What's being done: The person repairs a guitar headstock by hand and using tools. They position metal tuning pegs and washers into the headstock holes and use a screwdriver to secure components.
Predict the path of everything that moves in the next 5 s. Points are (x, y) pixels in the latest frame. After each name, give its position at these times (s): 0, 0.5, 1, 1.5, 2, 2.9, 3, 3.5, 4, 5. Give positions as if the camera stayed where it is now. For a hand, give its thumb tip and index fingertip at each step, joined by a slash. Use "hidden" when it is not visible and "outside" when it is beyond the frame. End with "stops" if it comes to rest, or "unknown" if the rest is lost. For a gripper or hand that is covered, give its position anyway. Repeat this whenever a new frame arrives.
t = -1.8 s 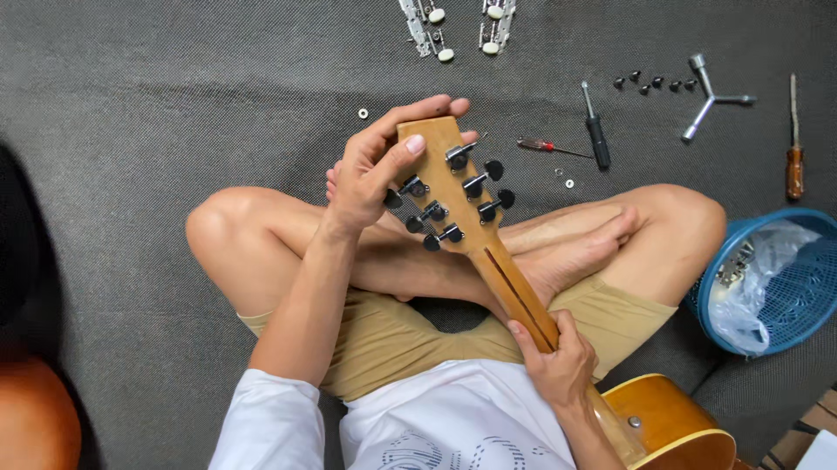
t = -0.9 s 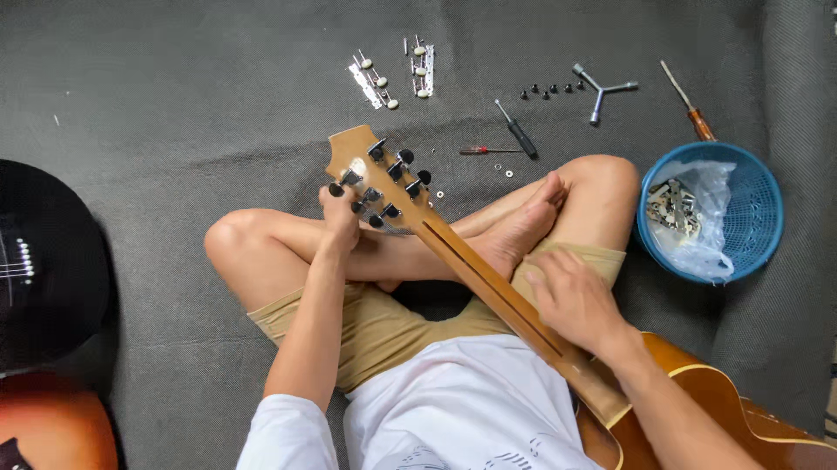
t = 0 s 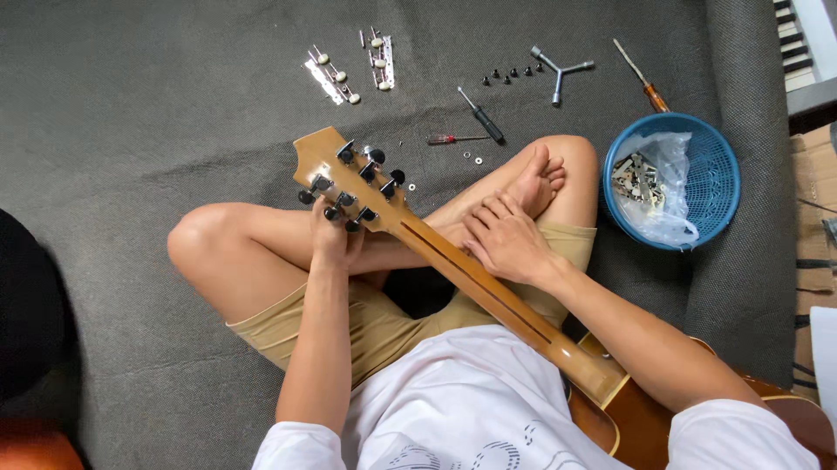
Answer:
wooden acoustic guitar: (490, 296) (495, 293) (478, 248) (486, 257) (488, 249) (478, 229) (479, 240) (487, 267) (466, 246) (474, 261)
small red-handled screwdriver: (454, 138) (454, 138) (454, 138) (454, 138) (454, 138) (454, 138) (454, 138) (477, 136) (427, 93) (393, 160)
left hand: (364, 201)/(372, 191) (348, 192)/(359, 207) (319, 137)/(345, 150) (302, 163)/(316, 176) (332, 155)/(332, 168) (327, 130)/(331, 141) (328, 140)/(332, 151) (332, 173)/(335, 180) (336, 159)/(330, 138) (403, 180)/(384, 174)
right hand: (464, 242)/(466, 222) (449, 230)/(455, 217) (445, 219)/(454, 211) (438, 166)/(434, 130) (436, 146)/(433, 135) (437, 167)/(432, 130) (436, 166)/(432, 130) (439, 165)/(433, 131) (429, 108)/(429, 90) (408, 183)/(423, 164)

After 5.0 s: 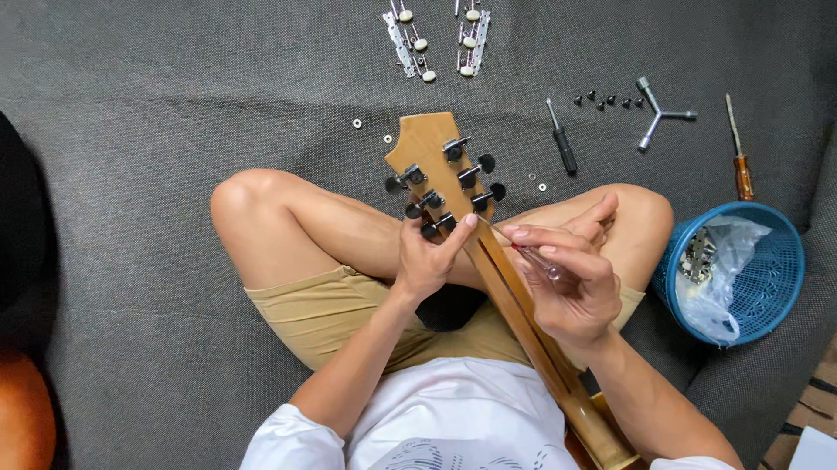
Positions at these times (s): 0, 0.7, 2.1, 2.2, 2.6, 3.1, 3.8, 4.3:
wooden acoustic guitar: (536, 337) (548, 322) (528, 342) (529, 344) (527, 346) (536, 344) (550, 334) (559, 347)
small red-handled screwdriver: (518, 247) (533, 222) (481, 243) (484, 249) (456, 257) (461, 285) hidden hidden
left hand: (480, 218)/(459, 203) (509, 200)/(484, 181) (498, 208)/(489, 218) (499, 208)/(491, 216) (497, 208)/(479, 225) (504, 206)/(474, 230) (496, 208)/(441, 163) (513, 206)/(497, 210)
right hand: (514, 262)/(543, 252) (524, 236)/(539, 230) (531, 227)/(559, 247) (523, 235)/(550, 250) (513, 236)/(525, 234) (527, 230)/(524, 198) (521, 254)/(519, 237) (531, 233)/(529, 213)

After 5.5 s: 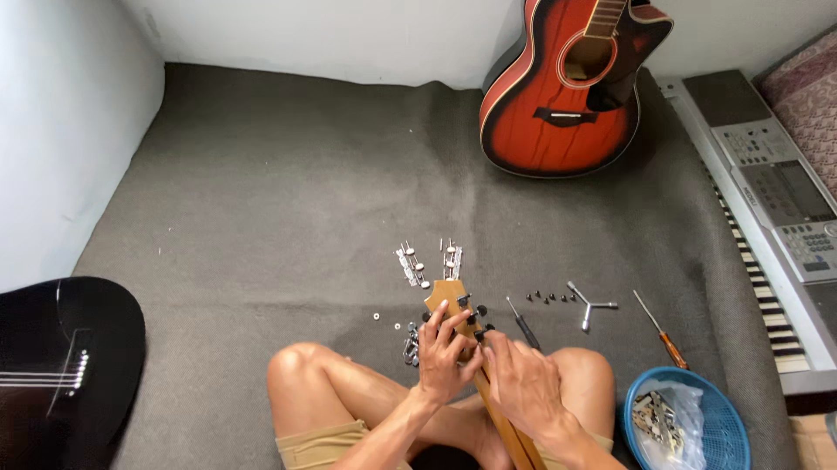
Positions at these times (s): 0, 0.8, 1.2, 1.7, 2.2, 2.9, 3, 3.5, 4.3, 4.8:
wooden acoustic guitar: (513, 437) (530, 451) (535, 456) (504, 426) (513, 435) (519, 438) (520, 439) (526, 446) stops
left hand: (476, 345)/(469, 348) (485, 348)/(480, 355) (492, 354)/(486, 356) (476, 332)/(470, 336) (479, 340)/(472, 345) stops
right hand: (491, 352)/(490, 339) (497, 353)/(497, 333) (501, 364)/(507, 350) (487, 339)/(490, 322) (486, 348)/(490, 332) (487, 351)/(485, 328) stops

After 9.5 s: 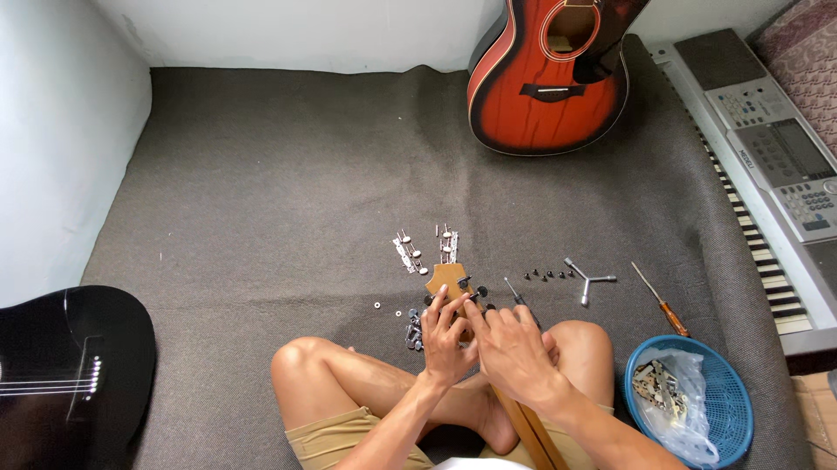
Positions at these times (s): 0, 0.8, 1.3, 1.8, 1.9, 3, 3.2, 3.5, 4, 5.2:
small red-handled screwdriver: hidden hidden (522, 305) (516, 308) (513, 306) (528, 325) (528, 326) (528, 334) (520, 343) (511, 375)
black tuning peg: (489, 308) (489, 308) (489, 308) (483, 314) (482, 315) (485, 330) (486, 332) (487, 336) (478, 345) (480, 353)
left hand: (476, 325)/(467, 332) (474, 326)/(469, 330) (477, 325)/(473, 329) (478, 324)/(474, 327) (477, 325)/(474, 328) (480, 343)/(471, 328) (481, 343)/(474, 330) (478, 343)/(474, 332) (469, 345)/(469, 335) (468, 355)/(468, 348)
right hand: (487, 336)/(469, 302) (475, 340)/(468, 306) (539, 307)/(524, 296) (494, 306)/(494, 315) (488, 307)/(490, 316) (500, 327)/(493, 329) (500, 326)/(492, 329) (503, 335)/(495, 336) (492, 349)/(484, 345) (487, 358)/(483, 359)

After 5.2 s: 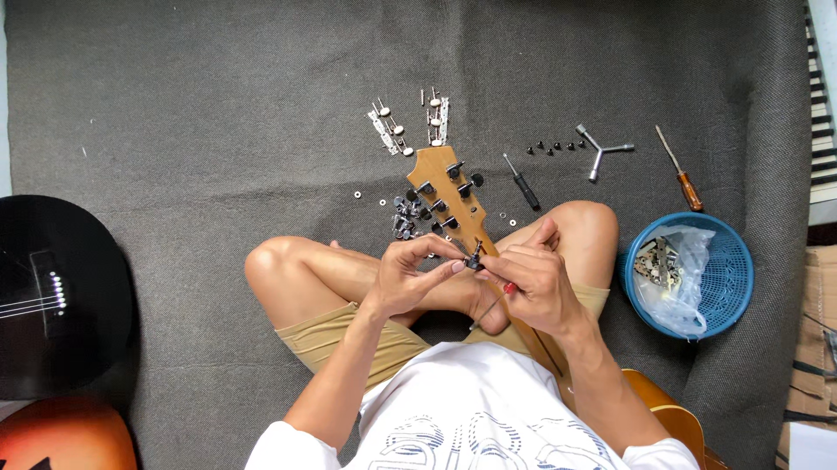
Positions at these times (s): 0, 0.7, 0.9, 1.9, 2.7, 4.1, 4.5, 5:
wooden acoustic guitar: (532, 333) (532, 333) (532, 333) (522, 314) (510, 307) (504, 310) stops
small red-handled screwdriver: (510, 286) (583, 177) (599, 155) (507, 213) (484, 214) (459, 213) stops
black tuning peg: (475, 261) (559, 170) (587, 156) (577, 168) stops
left hand: (461, 265)/(460, 258) (427, 228)/(431, 231) (423, 232)/(424, 238) (468, 206)/(449, 198) (469, 200)/(456, 206) (463, 201)/(453, 210) stops
right hand: (483, 268)/(478, 268) (562, 178)/(562, 175) (592, 163)/(592, 160) (507, 215)/(505, 210) (484, 216)/(485, 216) (464, 212)/(461, 191) (463, 217)/(458, 189) (461, 218)/(459, 189)

